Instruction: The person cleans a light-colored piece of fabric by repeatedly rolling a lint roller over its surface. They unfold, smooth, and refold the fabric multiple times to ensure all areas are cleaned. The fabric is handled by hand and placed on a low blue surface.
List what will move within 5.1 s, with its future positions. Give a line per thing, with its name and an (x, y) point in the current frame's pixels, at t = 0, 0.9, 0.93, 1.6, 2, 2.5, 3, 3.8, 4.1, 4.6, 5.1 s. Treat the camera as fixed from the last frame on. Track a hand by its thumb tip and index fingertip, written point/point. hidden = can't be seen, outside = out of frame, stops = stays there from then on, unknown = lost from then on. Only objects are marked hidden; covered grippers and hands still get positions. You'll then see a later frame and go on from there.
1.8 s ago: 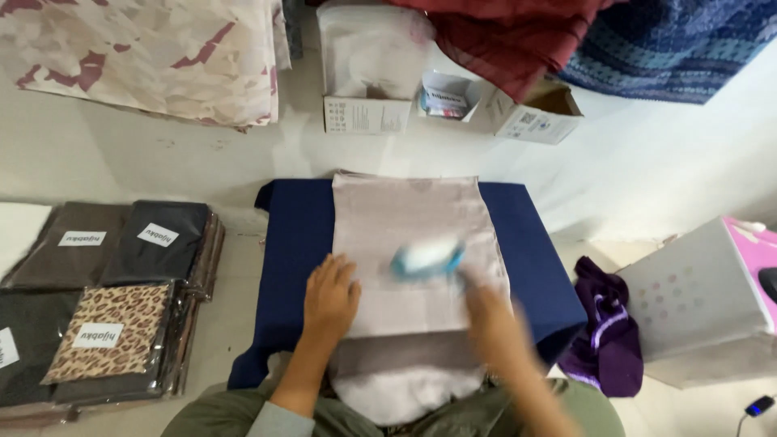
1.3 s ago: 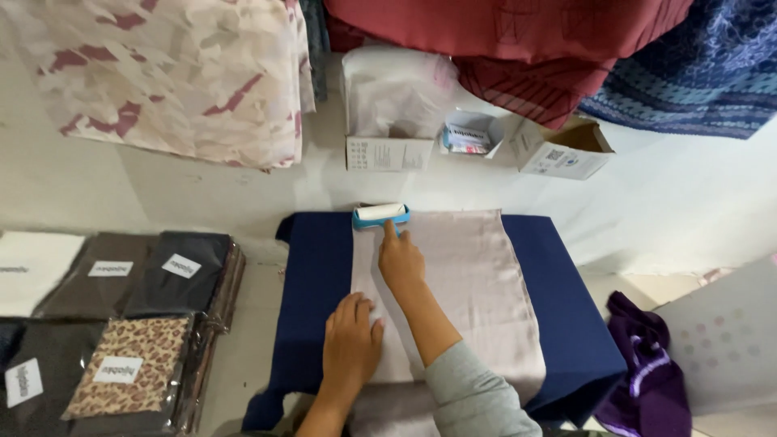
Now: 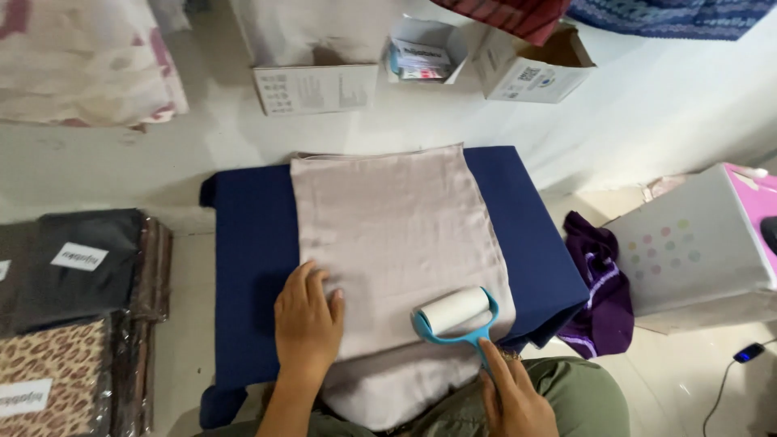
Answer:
blue lint roller: (464, 328) (503, 322) (502, 316) (469, 210) (521, 266) (522, 219) stops
pale pink satin fabric: (398, 277) (398, 277) (398, 277) (398, 277) (398, 277) (404, 288) (397, 282) (400, 286) (399, 281) (412, 280) (390, 263)
left hand: (337, 294)/(326, 277) (336, 295)/(326, 277) (336, 295)/(326, 277) (331, 292)/(319, 274) (334, 290)/(316, 270) (306, 352)/(302, 364) (320, 374)/(295, 371) (305, 363)/(304, 362) (308, 365)/(307, 369) (282, 239)/(276, 238) (288, 157)/(282, 158)
right hand: (483, 381)/(484, 337) (523, 374)/(525, 329) (520, 361)/(521, 319) (484, 245)/(483, 216) (543, 308)/(548, 281) (558, 267)/(557, 262) (486, 326)/(486, 315) (490, 331)/(506, 337) (493, 329)/(511, 313) (538, 202)/(559, 206) (457, 143)/(459, 140)

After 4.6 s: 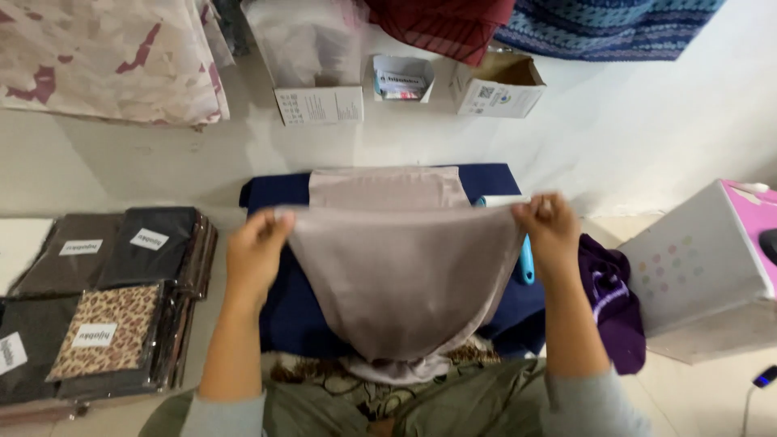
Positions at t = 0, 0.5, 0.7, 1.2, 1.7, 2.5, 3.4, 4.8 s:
blue lint roller: (520, 231) (520, 231) (520, 231) (520, 231) (520, 231) (520, 231) (342, 208) (424, 305)
pale pink satin fabric: (398, 267) (396, 269) (394, 271) (392, 264) (391, 266) (392, 266) (384, 255) (384, 255)
left hand: (290, 218)/(287, 220) (313, 173)/(308, 174) (319, 181)/(314, 182) (310, 275)/(304, 290) (332, 283)/(324, 288) (309, 297)/(294, 272) (320, 285)/(316, 272) (320, 286)/(316, 275)
right hand: (511, 205)/(530, 208) (461, 166)/(462, 163) (457, 173)/(462, 171) (460, 280)/(482, 268) (460, 274)/(488, 270) (474, 273)/(488, 259) (352, 234)/(345, 207) (431, 349)/(434, 312)

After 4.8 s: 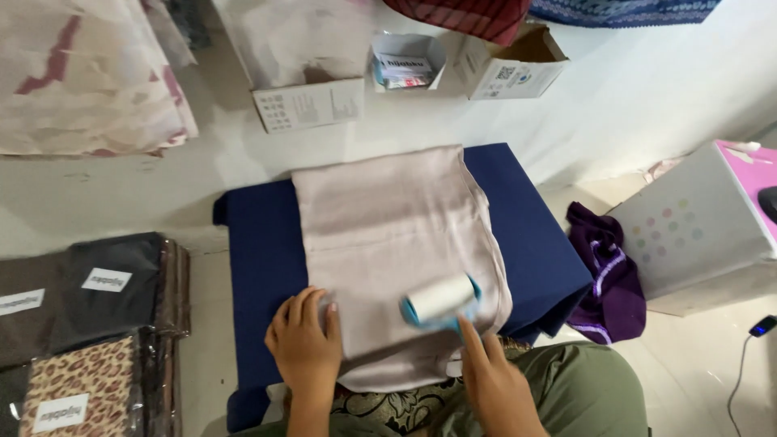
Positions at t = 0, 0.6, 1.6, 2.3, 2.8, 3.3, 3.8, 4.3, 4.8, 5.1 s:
blue lint roller: (448, 311) (424, 167) (511, 176) (534, 214) stops
pale pink satin fabric: (398, 261) (398, 261) (398, 261) (410, 270) (407, 275) (411, 280) (413, 282) (413, 281) (422, 288) (428, 276)
left hand: (332, 308)/(324, 294) (332, 309)/(324, 296) (330, 307)/(319, 292) (302, 378)/(320, 386) (334, 376)/(336, 386) (338, 376)/(332, 367) (334, 365)/(325, 388) (336, 365)/(313, 393) (328, 358)/(314, 378) (301, 237)/(297, 236)
right hand: (464, 359)/(461, 317) (436, 186)/(432, 166) (522, 204)/(527, 180) (494, 314)/(523, 347) (492, 315)/(507, 322) (508, 309)/(515, 320) (498, 315)/(514, 304) (503, 311)/(522, 304) (530, 303)/(537, 303) (534, 184)/(534, 174)

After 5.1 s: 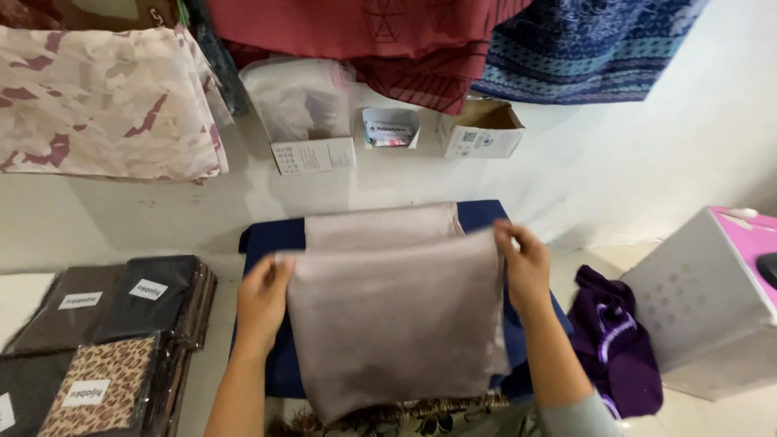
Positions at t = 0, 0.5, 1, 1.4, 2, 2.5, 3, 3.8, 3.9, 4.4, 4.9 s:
pale pink satin fabric: (396, 303) (381, 291) (381, 280) (388, 283) (401, 274) (393, 274) (390, 276) (387, 270) (386, 273) (386, 281) (382, 290)
left hand: (291, 257)/(292, 259) (307, 223)/(303, 224) (329, 297)/(325, 282) (434, 352)/(442, 337) (490, 311)/(488, 307) (388, 352)/(395, 324) (300, 360)/(309, 344) (298, 348)/(303, 337) (300, 354)/(306, 342) (291, 365)/(300, 356) (318, 321)/(319, 309)
right hand: (497, 231)/(498, 222) (446, 204)/(444, 202) (472, 285)/(473, 279) (508, 335)/(489, 316) (495, 333)/(491, 333) (494, 331)/(491, 316) (495, 332)/(491, 315) (485, 327)/(476, 301) (485, 334)/(475, 314) (490, 347)/(493, 345) (447, 266)/(456, 274)

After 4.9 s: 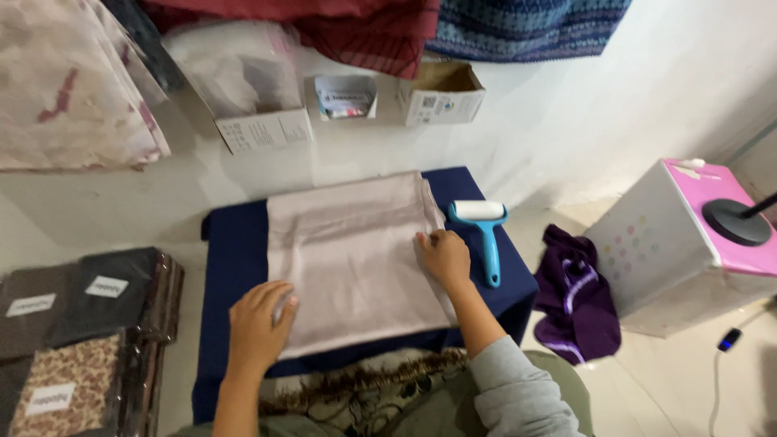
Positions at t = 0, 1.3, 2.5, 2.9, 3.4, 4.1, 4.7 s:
blue lint roller: (483, 226) (304, 230) (372, 222) (449, 304) (415, 202) (476, 112) (468, 102)
left hand: (292, 300)/(293, 288) (294, 303)/(286, 281) (295, 302)/(285, 281) (296, 304)/(286, 282) (295, 304)/(285, 282) (292, 306)/(281, 281) (302, 321)/(295, 300)
right hand: (420, 234)/(430, 241) (321, 247)/(314, 222) (379, 239)/(381, 218) (456, 337)/(459, 301) (420, 214)/(423, 194) (497, 144)/(503, 118) (461, 282)/(465, 266)

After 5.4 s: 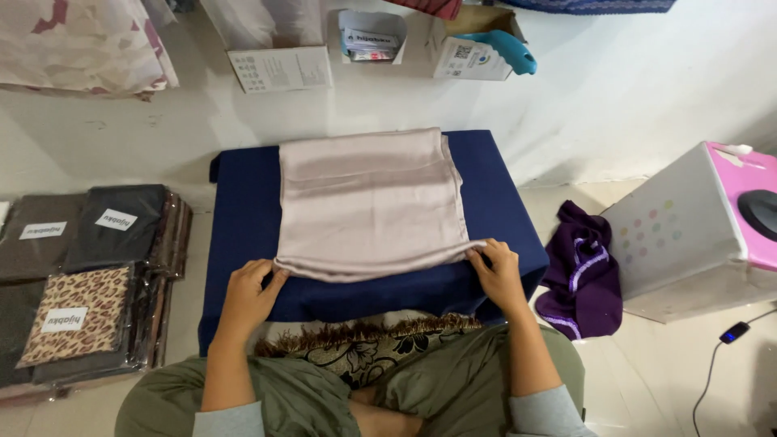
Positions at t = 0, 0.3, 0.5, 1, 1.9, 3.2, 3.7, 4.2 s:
pale pink satin fabric: (371, 206) (373, 208) (373, 207) (373, 208) (369, 200) (418, 345) (379, 229) (377, 231)
left hand: (287, 271)/(285, 279) (287, 267)/(283, 278) (287, 268)/(283, 279) (287, 266)/(283, 280) (286, 264)/(264, 289) (236, 421)/(246, 419) (251, 160)/(252, 184) (307, 193)/(301, 202)
right hand: (469, 253)/(469, 258) (466, 249)/(474, 234) (467, 256)/(473, 244) (474, 291)/(467, 269) (452, 222)/(455, 218) (662, 358)/(650, 348) (513, 135)/(510, 133) (438, 188)/(436, 183)

